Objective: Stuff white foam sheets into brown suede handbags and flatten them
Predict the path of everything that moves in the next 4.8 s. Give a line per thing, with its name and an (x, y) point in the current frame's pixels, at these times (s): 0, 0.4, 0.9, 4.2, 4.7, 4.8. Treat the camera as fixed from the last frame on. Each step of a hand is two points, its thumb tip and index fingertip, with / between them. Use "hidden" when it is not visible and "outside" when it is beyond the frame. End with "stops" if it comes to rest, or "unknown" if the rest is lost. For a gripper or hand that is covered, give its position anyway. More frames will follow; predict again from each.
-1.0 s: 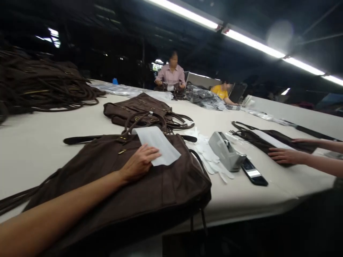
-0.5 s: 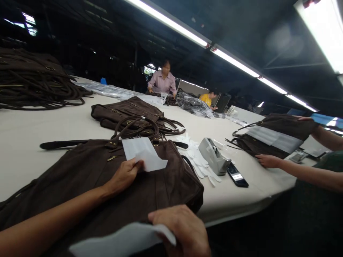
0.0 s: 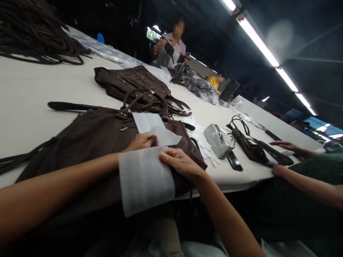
white foam sheet: (150, 153) (153, 151) (151, 158) (148, 153) (145, 145) (146, 147)
right hand: (159, 152)/(159, 161) (165, 151)/(163, 161) (158, 146)/(160, 158) (155, 145)/(160, 149) (156, 148)/(156, 150) (158, 148)/(160, 148)

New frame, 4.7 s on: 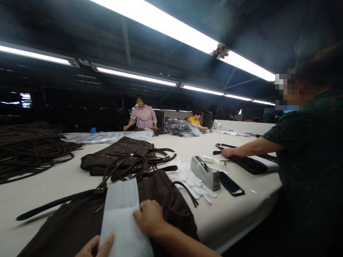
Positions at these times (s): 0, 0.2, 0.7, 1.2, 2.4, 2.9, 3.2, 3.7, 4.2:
white foam sheet: (122, 218) (123, 220) (126, 229) (127, 231) (108, 247) (108, 250) (108, 242) (114, 236) (114, 240)
right hand: (135, 215)/(137, 217) (138, 214)/(142, 213) (155, 221)/(152, 217) outside unknown

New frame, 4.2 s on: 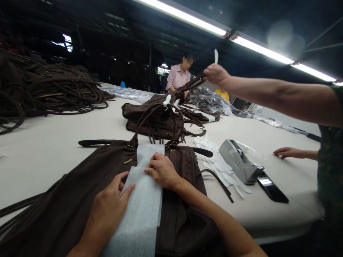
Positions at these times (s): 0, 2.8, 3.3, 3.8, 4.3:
white foam sheet: (144, 194) hidden hidden (150, 184) (145, 193)
piece of clear tape: hidden hidden (263, 166) (243, 175) (150, 175)
right hand: (145, 171)/(150, 172) (250, 158)/(252, 162) (266, 166)/(269, 172) (243, 171)/(239, 175) (153, 167)/(155, 170)

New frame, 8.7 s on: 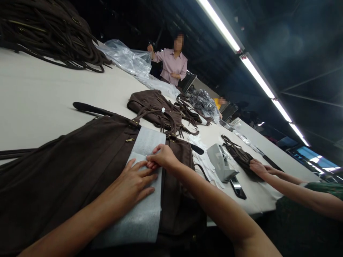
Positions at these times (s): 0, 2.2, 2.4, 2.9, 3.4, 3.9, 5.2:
white foam sheet: (142, 182) hidden hidden hidden (146, 176) stops
piece of clear tape: hidden (239, 159) (241, 168) (236, 173) (187, 165) (132, 158) (130, 145)
right hand: (143, 159)/(152, 153) (243, 162)/(242, 165) (245, 169)/(245, 174) (238, 179)/(236, 182) (190, 160)/(186, 161) (134, 158)/(133, 158) (134, 150)/(131, 141)

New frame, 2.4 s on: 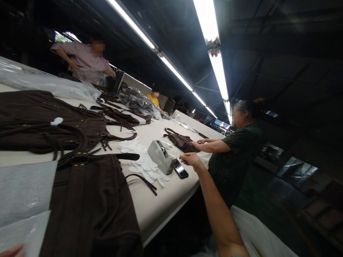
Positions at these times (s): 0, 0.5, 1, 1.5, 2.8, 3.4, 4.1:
piece of clear tape: (176, 156) (175, 162) (79, 204) outside hidden outside outside
right hand: (178, 156)/(180, 159) (178, 166)/(177, 169) (81, 194)/(85, 194) outside unknown

